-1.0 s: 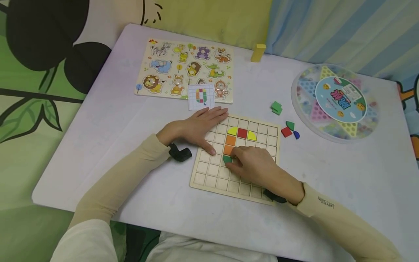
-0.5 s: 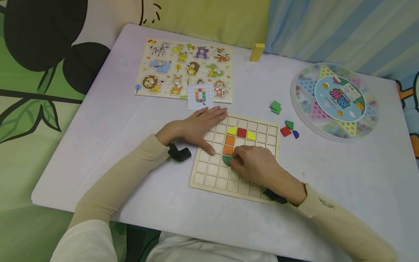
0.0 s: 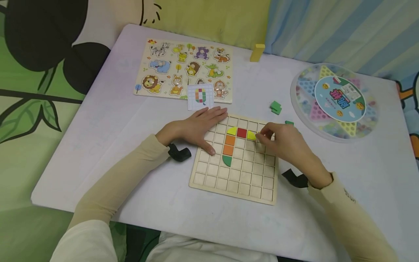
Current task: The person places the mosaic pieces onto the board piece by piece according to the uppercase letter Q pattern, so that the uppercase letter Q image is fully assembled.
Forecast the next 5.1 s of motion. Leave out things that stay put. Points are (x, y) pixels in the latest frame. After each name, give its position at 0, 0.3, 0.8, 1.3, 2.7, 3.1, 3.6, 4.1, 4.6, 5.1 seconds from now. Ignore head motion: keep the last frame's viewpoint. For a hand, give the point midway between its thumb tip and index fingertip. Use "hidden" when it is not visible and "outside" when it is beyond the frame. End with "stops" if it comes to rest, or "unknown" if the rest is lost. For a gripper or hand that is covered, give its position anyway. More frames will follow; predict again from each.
green square tile: (276, 106) (276, 106) (276, 106) (275, 106) (252, 142) stops
right hand: (258, 138) (276, 129) (280, 114) (273, 109) (251, 145) (248, 151) (248, 151) (273, 122) (277, 118) (278, 120)

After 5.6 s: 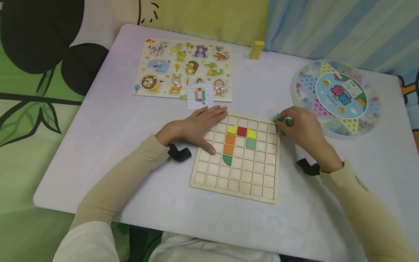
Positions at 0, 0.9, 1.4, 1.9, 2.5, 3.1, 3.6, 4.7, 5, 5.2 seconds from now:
green square tile: (277, 118) (249, 152) stops
red square tile: (286, 130) (286, 130) (286, 130) (286, 130) (286, 129) (286, 129) (286, 131) (277, 143) (257, 153) (246, 159)
right hand: (277, 123) (249, 158) (248, 158) (255, 153) (278, 135) (290, 128) (289, 132) (278, 148) (260, 157) (250, 163)

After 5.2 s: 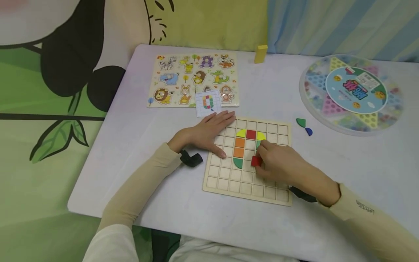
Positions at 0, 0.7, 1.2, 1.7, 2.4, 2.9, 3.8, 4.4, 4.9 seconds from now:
red square tile: (256, 161) (248, 164) stops
green quarter-circle tile: (301, 122) (301, 122) (301, 122) (301, 122) (301, 124) (301, 124) (288, 136) (262, 162) (259, 166)
right hand: (260, 165) (250, 168) (250, 166) (294, 125) (297, 124) (298, 126) (283, 139) (260, 166) (256, 170)

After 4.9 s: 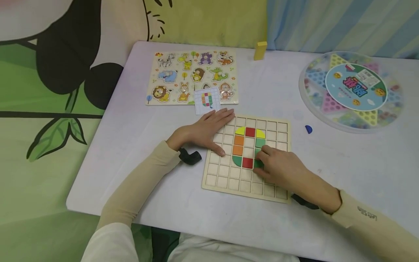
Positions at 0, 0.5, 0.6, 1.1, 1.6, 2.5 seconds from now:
right hand: (255, 168) (269, 152) (277, 146) (308, 127) (309, 130) unknown

